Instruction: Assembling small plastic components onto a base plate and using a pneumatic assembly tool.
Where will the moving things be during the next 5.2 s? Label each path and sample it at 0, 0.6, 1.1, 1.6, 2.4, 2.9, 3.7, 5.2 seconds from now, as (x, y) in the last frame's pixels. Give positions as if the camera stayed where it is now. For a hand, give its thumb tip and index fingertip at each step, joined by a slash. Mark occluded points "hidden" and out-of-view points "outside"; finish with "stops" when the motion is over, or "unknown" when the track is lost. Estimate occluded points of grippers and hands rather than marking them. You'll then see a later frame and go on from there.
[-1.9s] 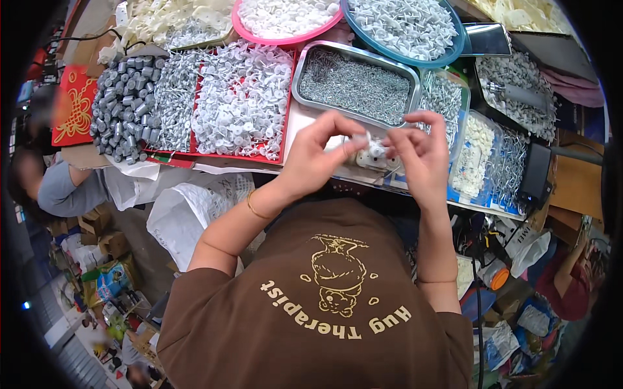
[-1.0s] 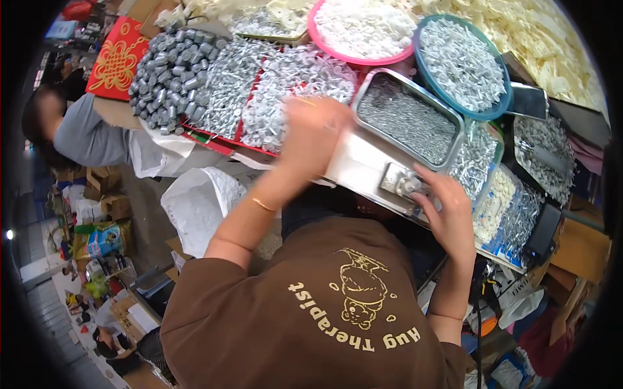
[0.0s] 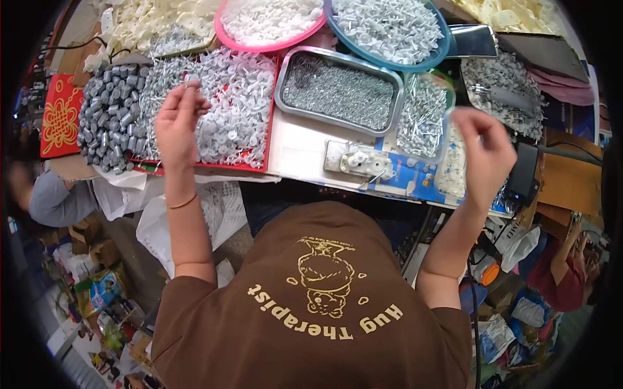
cream perforated plastic cover: hidden hidden hidden hidden (427, 73) (413, 127) (398, 170) (355, 163)
gray metal cylinder: hidden hidden hidden hidden hidden (313, 111) (376, 163) hidden
small white gear on a pin: (193, 81) (349, 157) hidden hidden hidden hidden hidden hidden
left hand: (191, 94)/(196, 82) (334, 162)/(343, 158) (348, 180)/(350, 176) (330, 159)/(330, 146) (146, 82)/(130, 77) (317, 127)/(318, 101) (381, 175)/(379, 158) (341, 182)/(343, 150)
right hand: (457, 117)/(460, 110) (367, 169)/(372, 161) (368, 165)/(372, 158) outside (441, 77)/(441, 72) (385, 121)/(385, 118) (385, 164)/(391, 158) (365, 179)/(366, 156)

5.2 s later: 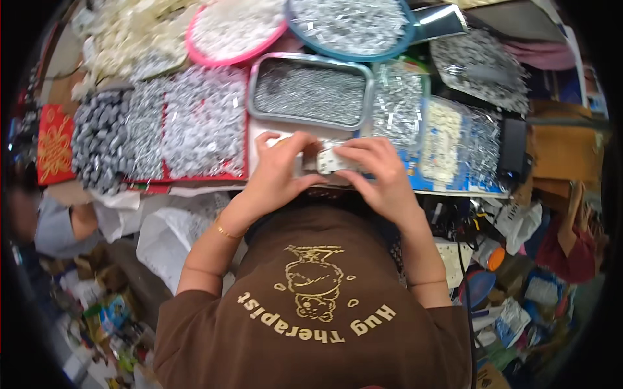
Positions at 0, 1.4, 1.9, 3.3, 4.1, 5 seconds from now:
cream perforated plastic cover: (331, 159) (343, 157) stops
left hand: (320, 180)/(317, 148) (330, 173)/(329, 148) (328, 173)/(330, 150) (336, 175)/(340, 143) (322, 167)/(330, 143) (332, 170)/(323, 148)
right hand: (343, 174)/(340, 151) (361, 170)/(359, 144) (362, 170)/(358, 144) (361, 169)/(361, 143) (347, 188)/(354, 171) (385, 150)/(382, 149)

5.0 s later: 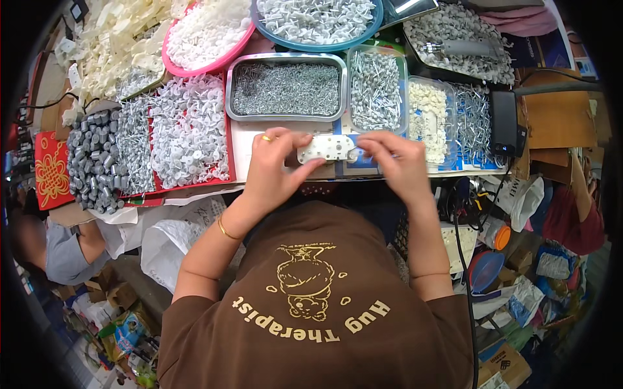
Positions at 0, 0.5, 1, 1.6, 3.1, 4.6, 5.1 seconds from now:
left hand: (317, 164)/(306, 142) (305, 165)/(309, 139) (279, 101)/(277, 95) (288, 96)/(284, 96) (299, 100)/(293, 100) (299, 102)/(293, 99) (311, 129)/(307, 124)
right hand: (370, 138)/(367, 137) (429, 111)/(434, 111) (437, 110)/(436, 101) (351, 165)/(359, 152) (336, 87)/(339, 86) (328, 96)/(333, 88) (351, 118)/(354, 113)

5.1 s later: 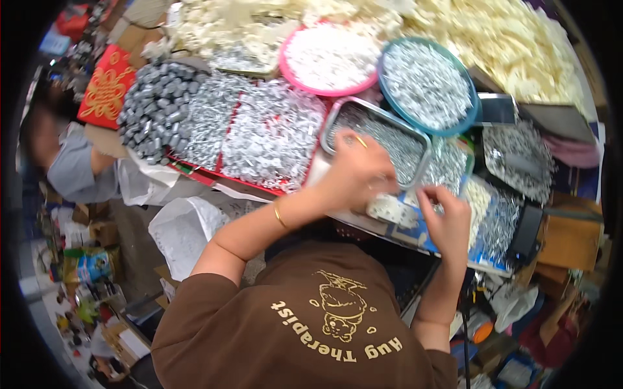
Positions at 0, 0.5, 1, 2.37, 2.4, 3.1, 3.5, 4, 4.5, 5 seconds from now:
gray powered screwdriver: (528, 164) (528, 164) (534, 165) (489, 251) (489, 250) (468, 244) (446, 219) (416, 231) (415, 250) (545, 207)
left hand: (388, 189)/(388, 184) (386, 224)/(392, 224) (378, 155)/(374, 151) (408, 228)/(414, 217) (408, 226)/(414, 214) (393, 223)/(402, 202) (382, 222)/(375, 198) (382, 219)/(378, 200) (385, 221)/(382, 199) (372, 213)/(390, 195)
right hand: (422, 194)/(425, 191) (433, 205)/(434, 205) (513, 142)/(531, 149) (474, 219)/(465, 214) (470, 217)/(462, 214) (474, 203)/(462, 200) (439, 188)/(435, 184) (404, 209)/(409, 191) (443, 223)/(433, 208) (553, 165)/(548, 164)

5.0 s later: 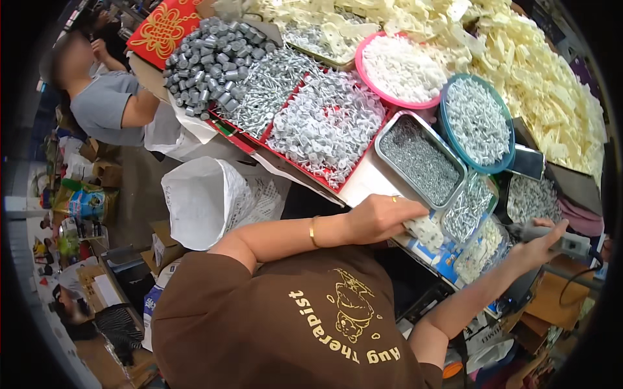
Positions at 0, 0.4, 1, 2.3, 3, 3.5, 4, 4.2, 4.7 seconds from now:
gray powered screwdriver: (558, 240) (548, 223) (542, 224) stops
cream perforated plastic cover: (424, 229) (211, 175) hidden hidden hidden hidden hidden hidden hidden
left hand: (401, 222)/(425, 209) (194, 168)/(196, 163) (333, 27)/(323, 14) (415, 227)/(421, 216) (409, 231)/(417, 220) (409, 230)/(418, 217) (343, 108)/(338, 105) (340, 107)/(335, 101) (409, 200)/(409, 193)
right hand: (562, 222)/(558, 221) (554, 234)/(549, 224) (512, 256)/(513, 258) (512, 246)/(514, 236) (419, 247)/(421, 237) (470, 215)/(474, 217) (462, 220)/(473, 207) (437, 229)/(438, 226) (423, 230)/(429, 225)

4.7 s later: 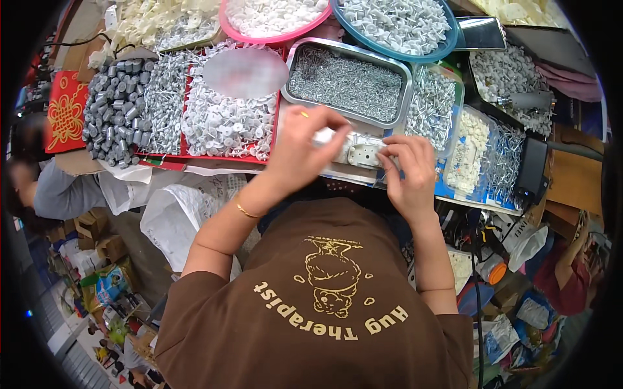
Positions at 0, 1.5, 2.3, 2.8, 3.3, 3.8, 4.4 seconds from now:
white plastic gear: (326, 137) (344, 103) (363, 145) hidden hidden hidden hidden
left hand: (346, 134)/(342, 127) (335, 99)/(339, 96) (354, 148)/(353, 142) (379, 163)/(372, 155) (365, 149)/(361, 145) (253, 42)/(256, 39) (219, 31)/(219, 30)
right hand: (384, 156)/(387, 150) (373, 95)/(374, 91) (329, 65)/(341, 62) (353, 84)/(360, 79) (366, 87)/(366, 80) (388, 102)/(390, 96) (409, 108)/(412, 106)

